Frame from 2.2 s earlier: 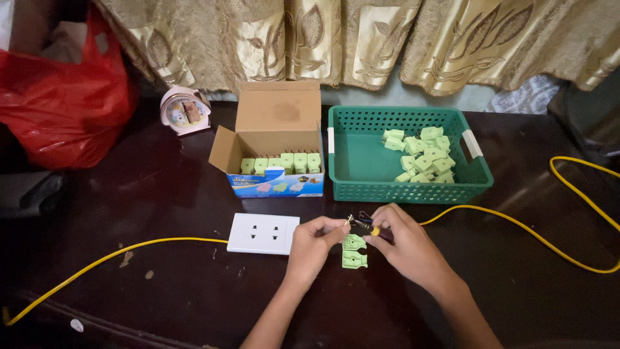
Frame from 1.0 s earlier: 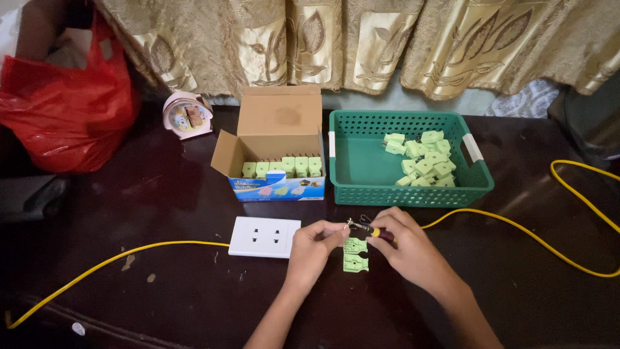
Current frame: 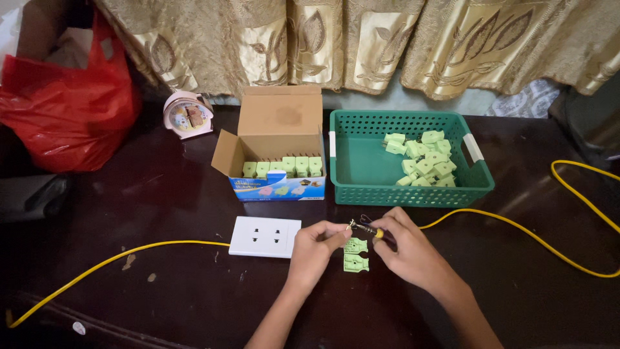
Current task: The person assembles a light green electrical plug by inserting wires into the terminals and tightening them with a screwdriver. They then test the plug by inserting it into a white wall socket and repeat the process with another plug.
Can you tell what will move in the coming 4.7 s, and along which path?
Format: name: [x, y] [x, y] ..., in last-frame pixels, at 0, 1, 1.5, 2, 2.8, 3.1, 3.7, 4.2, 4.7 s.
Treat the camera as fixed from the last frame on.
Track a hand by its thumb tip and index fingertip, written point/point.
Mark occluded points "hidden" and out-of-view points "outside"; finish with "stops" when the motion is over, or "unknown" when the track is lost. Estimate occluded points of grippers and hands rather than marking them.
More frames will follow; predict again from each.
maroon and yellow screwdriver: [379, 233] [379, 235] [377, 231] [378, 231] [393, 220] [396, 213] stops
yellow electrical cable: [506, 220] [506, 220] [506, 220] [506, 220] [506, 220] [506, 220] [506, 220] [504, 227] [490, 232]
brass plug prong: [351, 225] [350, 226] [350, 225] [350, 225] [349, 224] [352, 226] [346, 226] [336, 223] [342, 228]
left hand: [350, 232]/[352, 229] [350, 234]/[351, 230] [349, 233]/[350, 230] [349, 232]/[351, 230] [347, 233]/[346, 229] [352, 234]/[351, 232] [346, 234]/[341, 227] [329, 229]/[330, 216] [339, 235]/[339, 214]
right hand: [377, 242]/[370, 228] [369, 244]/[381, 233] [372, 239]/[370, 229] [369, 239]/[375, 235] [388, 229]/[391, 219] [393, 217]/[396, 210] [390, 222]/[394, 212] [381, 227]/[384, 224] [363, 233]/[360, 233]

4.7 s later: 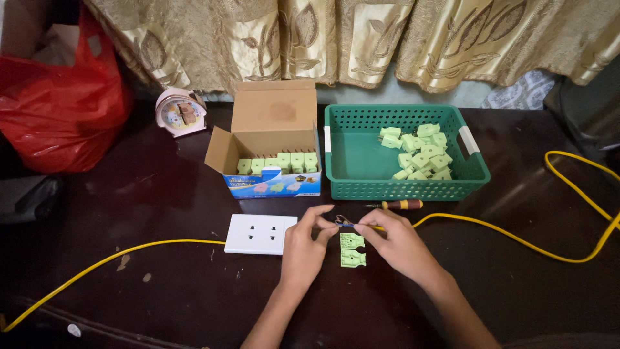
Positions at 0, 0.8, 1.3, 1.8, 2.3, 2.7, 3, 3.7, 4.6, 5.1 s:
brass plug prong: [338, 224] [340, 222] [340, 225] [336, 232] [335, 235] [335, 236] [335, 236] [336, 238] stops
brass plug prong: [332, 231] [332, 231] [329, 219] [338, 224] [341, 228] [342, 229] [342, 229] [343, 228] [343, 227] [342, 233]
left hand: [335, 230]/[335, 209] [327, 233]/[327, 227] [321, 224]/[319, 229] [332, 225]/[333, 211] [334, 226]/[337, 217] [335, 226]/[337, 219] [334, 226]/[336, 218] [337, 227]/[339, 219] [335, 223]/[341, 226] [334, 226]/[339, 226]
right hand: [360, 228]/[356, 228] [366, 228]/[363, 227] [367, 229]/[362, 227] [365, 234]/[357, 234] [364, 236]/[358, 237] [363, 240]/[358, 243] stops

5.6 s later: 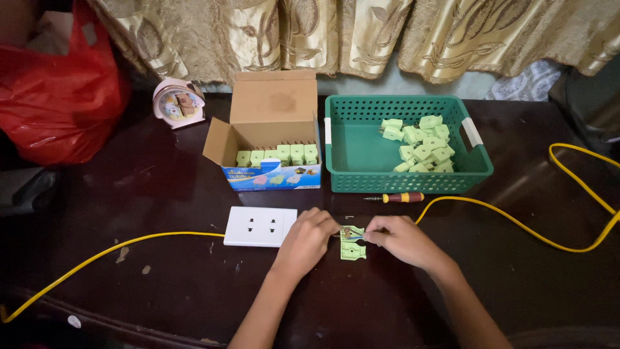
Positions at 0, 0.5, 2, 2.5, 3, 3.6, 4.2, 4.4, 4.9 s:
light green plug cover shell: [353, 251] [353, 251] [353, 251] [354, 252] [353, 251] [353, 261] [350, 237] stops
left hand: [335, 227]/[335, 236] [333, 228]/[334, 238] [334, 233]/[333, 243] [348, 266]/[346, 250] [345, 250]/[347, 248] [355, 276]/[347, 251] [350, 246]/[351, 228] stops

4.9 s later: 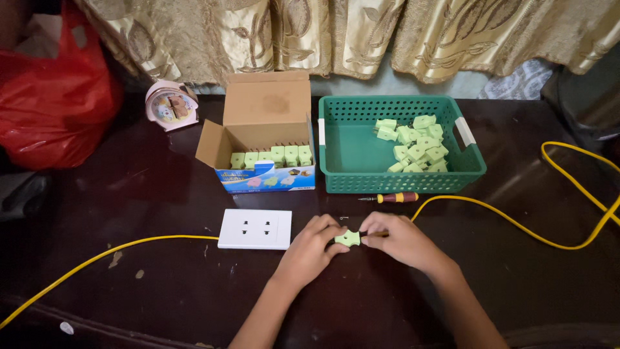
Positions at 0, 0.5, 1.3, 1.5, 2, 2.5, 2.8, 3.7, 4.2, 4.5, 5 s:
yellow electrical cable: [484, 205] [485, 203] [486, 204] [493, 203] [494, 204] [491, 210] [491, 211] [487, 219] stops
light green plug base shell: [347, 239] [349, 240] [352, 222] [366, 209] [364, 212] [359, 214] [361, 212] [348, 213] stops
light green plug cover shell: [347, 237] [349, 237] [352, 218] [367, 205] [364, 208] [359, 211] [361, 209] [348, 211] stops
brass plug prong: hidden hidden hidden [350, 204] [350, 207] [343, 207] [346, 206] [334, 203] [331, 203] [329, 203] [332, 198]
brass plug prong: hidden hidden hidden [352, 198] [351, 201] [347, 201] [350, 200] [339, 198] [337, 198] [335, 198] [338, 193]
left hand: [348, 250]/[347, 230] [340, 244]/[344, 231] [341, 228]/[340, 202] [344, 227]/[336, 203] [341, 231]/[335, 228] [341, 219]/[336, 224] [337, 228]/[332, 228] [348, 212]/[329, 202] [346, 216]/[327, 195] [347, 216]/[327, 194] [339, 213]/[324, 188]
right hand: [364, 241]/[362, 235] [357, 235]/[359, 236] [355, 229]/[355, 225] [370, 216]/[373, 210] [369, 221]/[369, 216] [363, 220]/[360, 219] [367, 219]/[363, 218] [356, 219]/[347, 219] stops

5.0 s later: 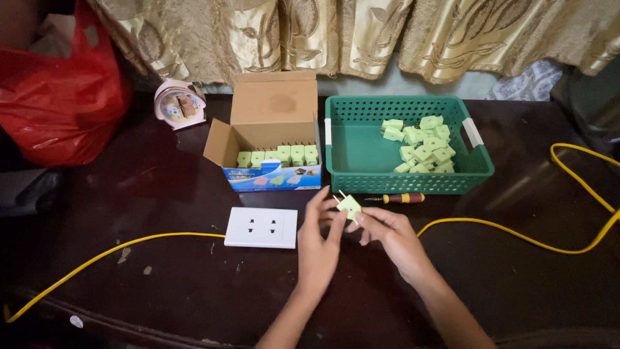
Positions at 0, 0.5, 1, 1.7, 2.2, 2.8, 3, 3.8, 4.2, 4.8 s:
maroon and yellow screwdriver: [396, 198] [396, 198] [396, 198] [396, 198] [396, 198] [385, 206] [365, 206] [362, 220] [363, 223] [366, 223]
yellow electrical cable: [491, 223] [486, 225] [480, 228] stops
light green plug base shell: [350, 209] [343, 203] [331, 213] [334, 217] [336, 215] [332, 215] [330, 213] [330, 211] [334, 209] [336, 211]
light green plug cover shell: [350, 207] [341, 203] [333, 213] [336, 217] [338, 215] [334, 215] [332, 213] [333, 210] [337, 210] [339, 212]
brass plug prong: [336, 199] [336, 187] [327, 199] [329, 202] [329, 201] [325, 200] [323, 198] [328, 198] hidden hidden
brass plug prong: [342, 194] [338, 184] [332, 198] [334, 200] [335, 199] [331, 198] [329, 196] [332, 196] hidden hidden
left hand: [343, 214]/[329, 189] [339, 212]/[345, 201] [334, 218]/[335, 211] [335, 218]/[338, 215] [335, 218]/[338, 214] [332, 217]/[335, 212] [331, 215]/[334, 210] [332, 218]/[332, 210] [335, 219]/[334, 211] [338, 221]/[337, 213]
right hand: [358, 217]/[348, 216] [349, 223]/[343, 196] [362, 215]/[362, 207] [349, 215]/[352, 216] [348, 218]/[347, 207] [383, 212]/[393, 207] [366, 210]/[364, 210] [361, 223]/[363, 224] [356, 233]/[366, 225] [357, 236]/[361, 213]

